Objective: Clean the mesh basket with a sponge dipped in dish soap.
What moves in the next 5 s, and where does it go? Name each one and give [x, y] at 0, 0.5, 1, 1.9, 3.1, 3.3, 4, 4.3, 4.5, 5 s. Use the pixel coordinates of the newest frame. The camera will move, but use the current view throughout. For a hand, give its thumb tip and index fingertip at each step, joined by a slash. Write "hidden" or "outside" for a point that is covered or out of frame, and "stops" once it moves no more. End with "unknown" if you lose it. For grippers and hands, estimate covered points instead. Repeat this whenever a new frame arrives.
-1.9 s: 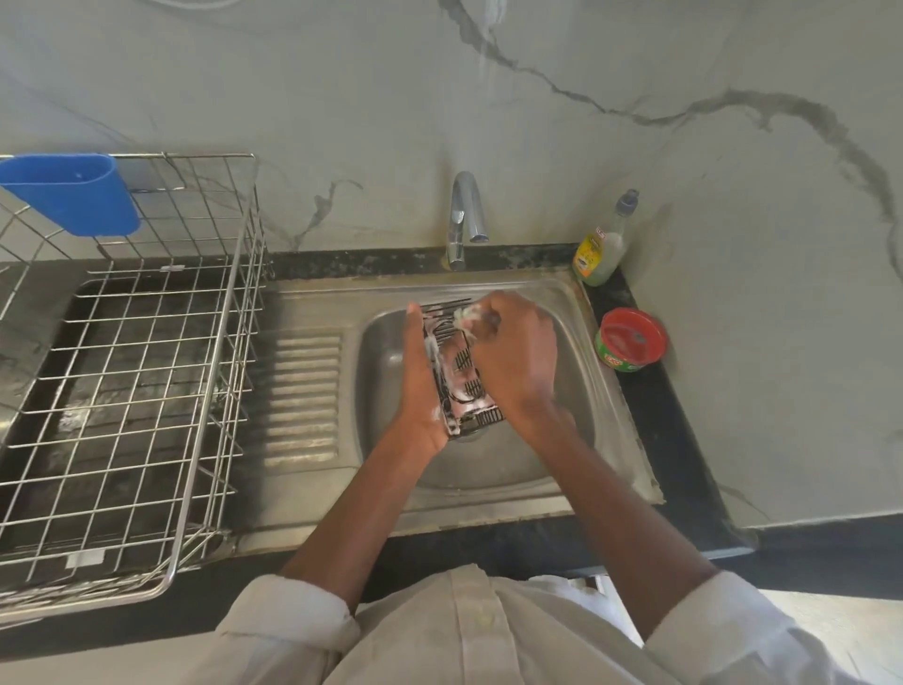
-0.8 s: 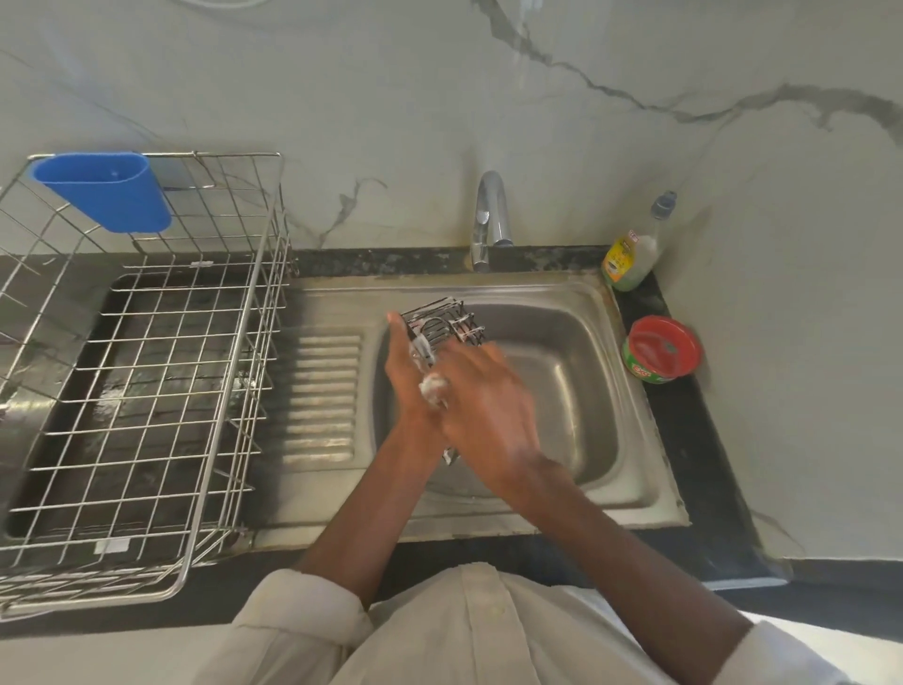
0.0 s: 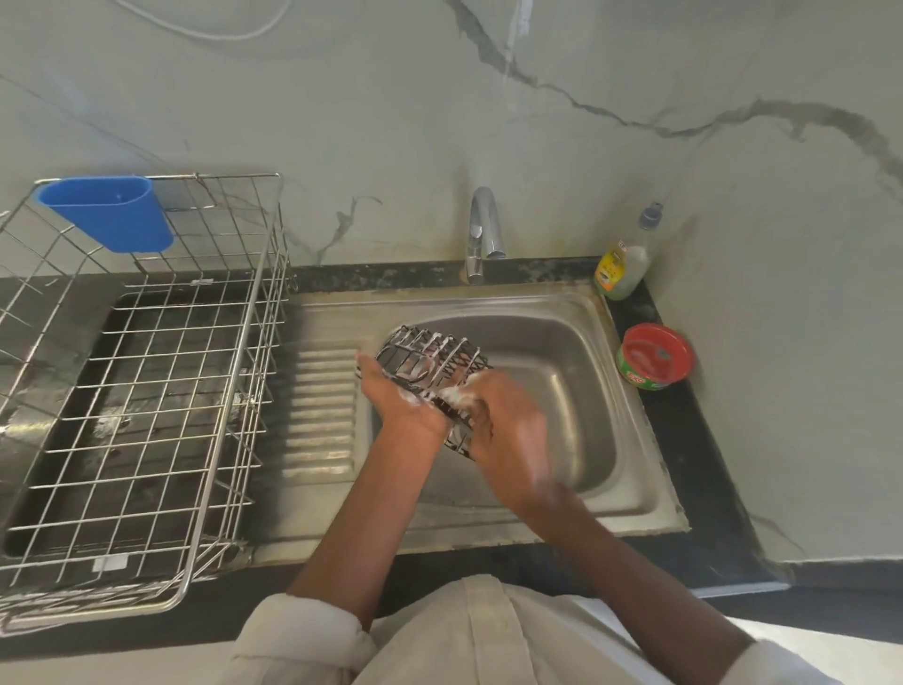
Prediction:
black wire mesh basket: [444, 384] [447, 387] [459, 402] [468, 392] [474, 388] [474, 381] [479, 374] [484, 384] [511, 390] [498, 376]
small soapy green sponge: [460, 397] [463, 399] [449, 395] [474, 395] [508, 339] [513, 338] [518, 321] [515, 333] [486, 360] [486, 380]
left hand: [375, 340]/[435, 341] [380, 342]/[444, 346] [388, 350]/[451, 367] [406, 327]/[478, 347] [411, 344]/[436, 360] [411, 349]/[411, 376] [427, 333]/[438, 360] [445, 339]/[443, 374] [435, 346]/[435, 368] [422, 358]/[428, 370]
right hand: [481, 393]/[470, 395] [487, 404]/[470, 402] [493, 409]/[461, 408] [498, 399]/[483, 389] [511, 345]/[505, 343] [512, 340]/[505, 338] [521, 323]/[519, 319] [527, 347]/[522, 324] [495, 369]/[482, 351] [506, 385]/[488, 380]

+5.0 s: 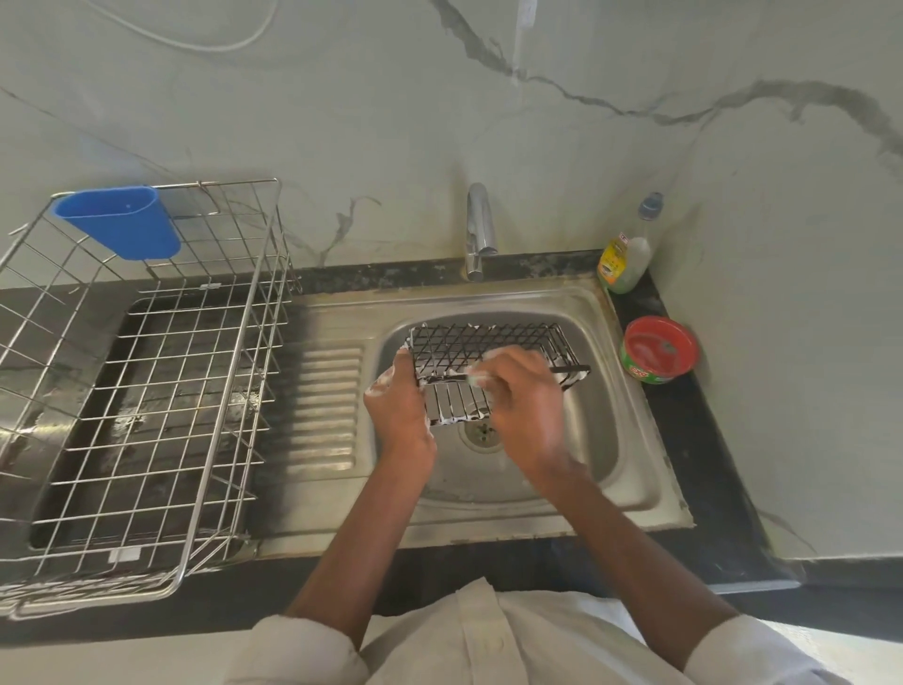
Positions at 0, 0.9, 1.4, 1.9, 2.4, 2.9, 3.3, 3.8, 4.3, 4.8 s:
black wire mesh basket: [491, 371] [498, 376] [490, 370] [500, 418] [504, 393] [479, 382] [497, 381] [504, 398] [503, 385] [497, 398]
small soapy green sponge: [478, 376] [502, 378] [528, 345] [457, 338] [439, 352] [460, 369] [509, 365] [485, 366] [469, 344] [486, 335]
left hand: [416, 355]/[420, 366] [419, 366]/[421, 376] [413, 351]/[414, 356] [412, 352]/[417, 369] [411, 350]/[414, 360] [391, 361]/[390, 378] [408, 361]/[410, 369] [411, 359]/[414, 365] [411, 355]/[415, 364] [417, 353]/[419, 362]
right hand: [499, 381]/[479, 376] [550, 384]/[524, 370] [553, 354]/[531, 338] [459, 350]/[446, 350] [453, 352]/[442, 350] [491, 379]/[475, 375] [514, 371]/[501, 369] [509, 371]/[480, 351] [478, 339]/[469, 328] [479, 350]/[481, 324]

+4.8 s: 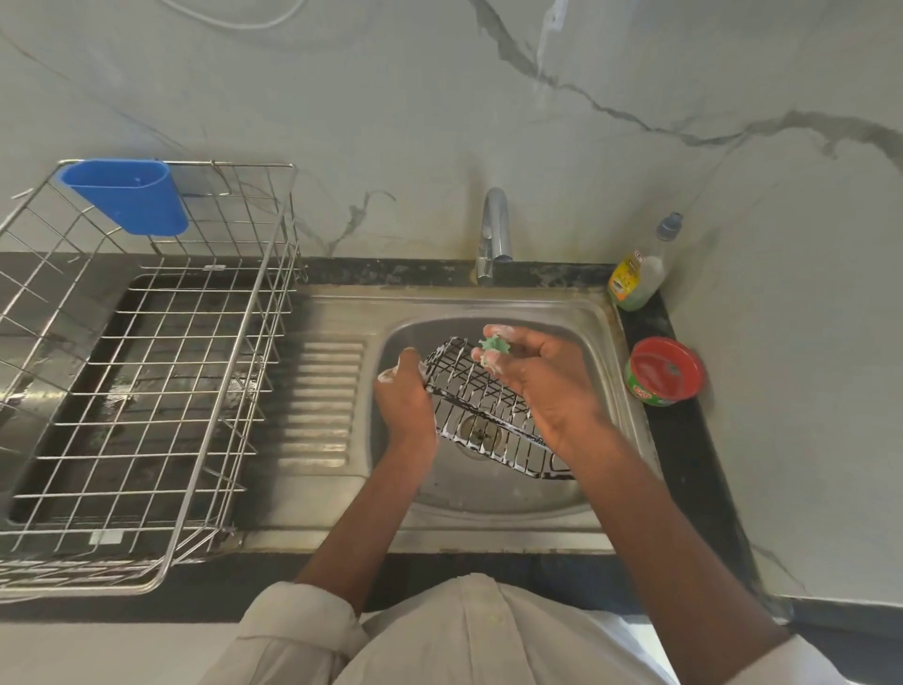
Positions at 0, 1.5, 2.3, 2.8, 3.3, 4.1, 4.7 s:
black wire mesh basket: [499, 410] [510, 422] [503, 407] [511, 386] [491, 386] [469, 374] [465, 372]
small soapy green sponge: [495, 346] [503, 395] [550, 367] [558, 347] [507, 370] [489, 405] [484, 422]
left hand: [422, 357]/[423, 366] [431, 342]/[433, 345] [450, 288]/[458, 320] [446, 336]/[498, 330] [443, 327]/[495, 324] [444, 320]/[492, 337] [430, 318]/[477, 339]
right hand: [487, 361]/[491, 334] [538, 390]/[522, 386] [549, 373]/[537, 363] [561, 355]/[562, 342] [541, 369]/[521, 361] [526, 404]/[506, 393] [518, 425]/[498, 424]

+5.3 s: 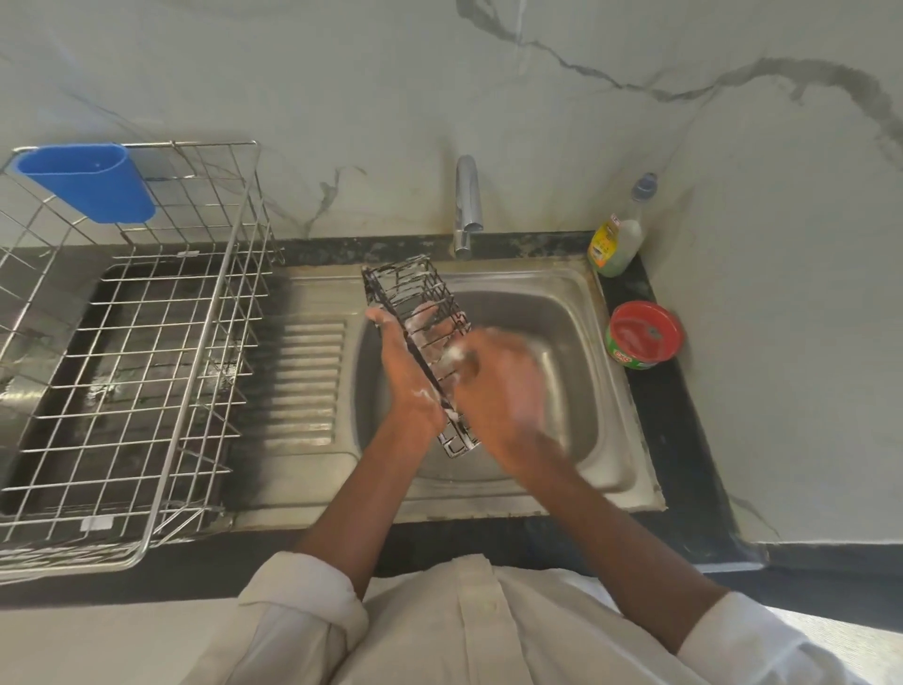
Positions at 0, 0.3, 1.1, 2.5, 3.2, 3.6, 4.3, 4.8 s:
black wire mesh basket: [429, 350] [419, 344] [433, 337] [404, 351] [417, 374] [431, 372] [441, 376] [439, 372]
small soapy green sponge: [453, 357] [443, 375] [475, 328] [464, 388] [492, 391] [469, 404] [510, 387] [432, 370]
left hand: [374, 307]/[443, 316] [373, 303]/[432, 312] [403, 286]/[460, 305] [347, 311]/[408, 313] [339, 349]/[402, 335] [359, 365]/[411, 338] [382, 327]/[447, 335] [412, 314]/[459, 337]
right hand: [476, 368]/[461, 362] [465, 374]/[453, 370] [487, 345]/[460, 322] [489, 388]/[474, 386] [502, 409]/[492, 396] [498, 417]/[481, 402] [534, 410]/[515, 388] [460, 378]/[438, 377]

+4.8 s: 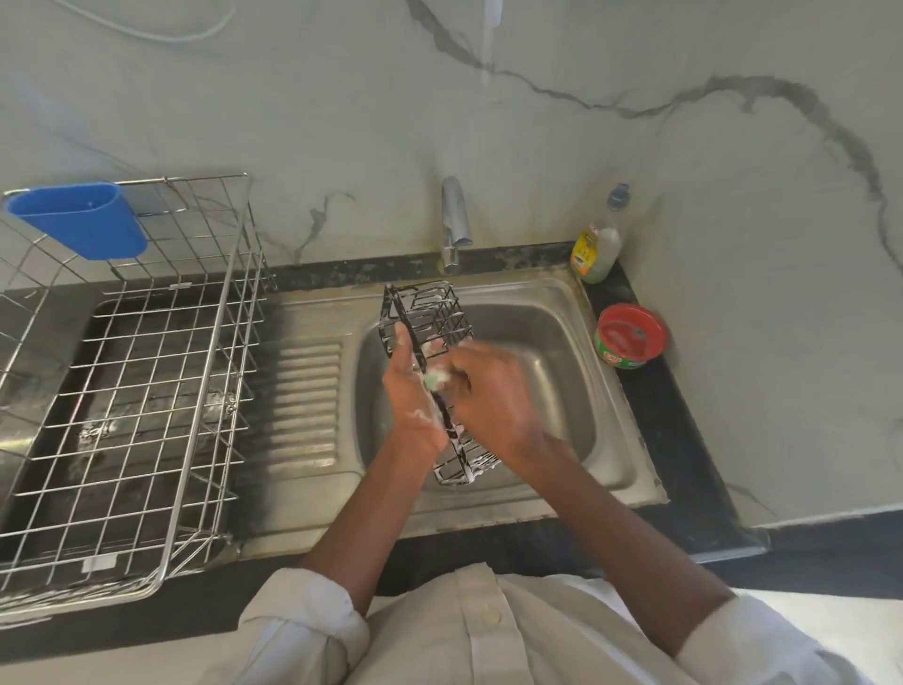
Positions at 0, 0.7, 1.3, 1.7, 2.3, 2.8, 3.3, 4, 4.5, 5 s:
black wire mesh basket: [440, 381] [419, 366] [414, 376] [447, 370] [459, 371] [461, 364] [454, 363] [454, 377] [458, 361] [456, 362]
small soapy green sponge: [435, 380] [448, 434] [464, 366] [498, 355] [506, 358] [491, 364] [486, 369] [490, 373] [448, 369] [430, 381]
left hand: [411, 327]/[457, 346] [370, 317]/[421, 328] [370, 338]/[403, 331] [378, 335]/[354, 331] [395, 343]/[406, 351] [398, 352]/[404, 353] [389, 358]/[395, 359] [393, 373]/[399, 373] [393, 360]/[399, 363] [394, 367]/[396, 367]
right hand: [462, 386]/[441, 386] [466, 434]/[445, 437] [478, 368]/[466, 371] [502, 360]/[498, 354] [523, 364]/[507, 353] [510, 376]/[483, 356] [516, 381]/[493, 355] [493, 387]/[481, 364] [451, 376]/[439, 350] [446, 391]/[422, 384]

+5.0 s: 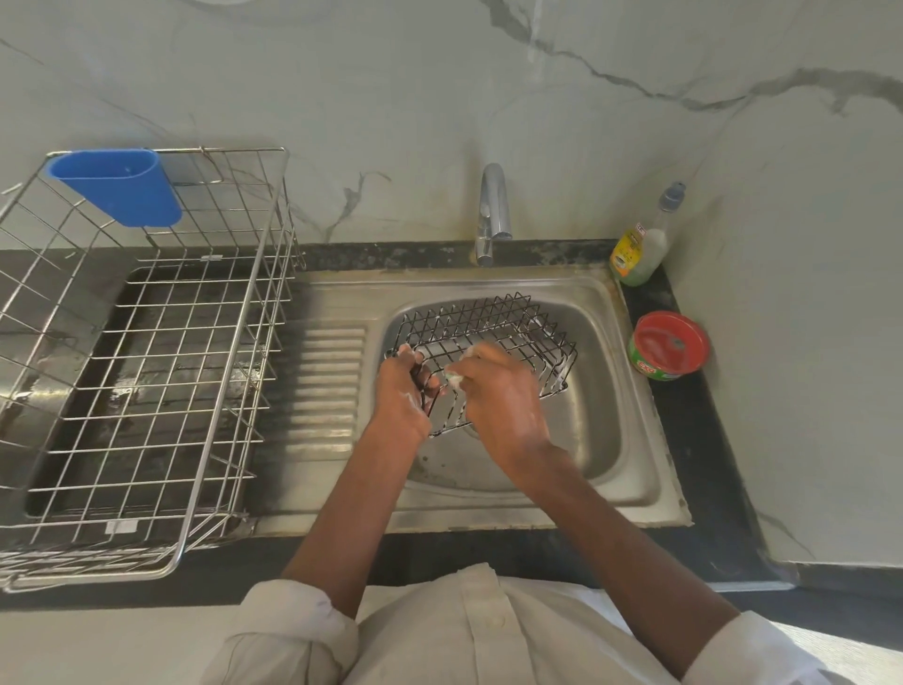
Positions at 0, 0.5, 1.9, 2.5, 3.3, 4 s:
black wire mesh basket: [483, 360] [492, 363] [488, 366] [497, 371] stops
small soapy green sponge: [454, 379] [466, 380] [573, 366] [577, 361] [456, 372] [566, 360]
left hand: [418, 360]/[421, 361] [419, 363]/[421, 360] [413, 342]/[425, 362] [418, 347]/[445, 356] [401, 326]/[445, 353] [410, 327]/[433, 346]
right hand: [470, 390]/[446, 381] [490, 397]/[466, 378] [588, 390]/[572, 362] [591, 383]/[579, 354] [482, 376]/[462, 362] [565, 379]/[549, 354]

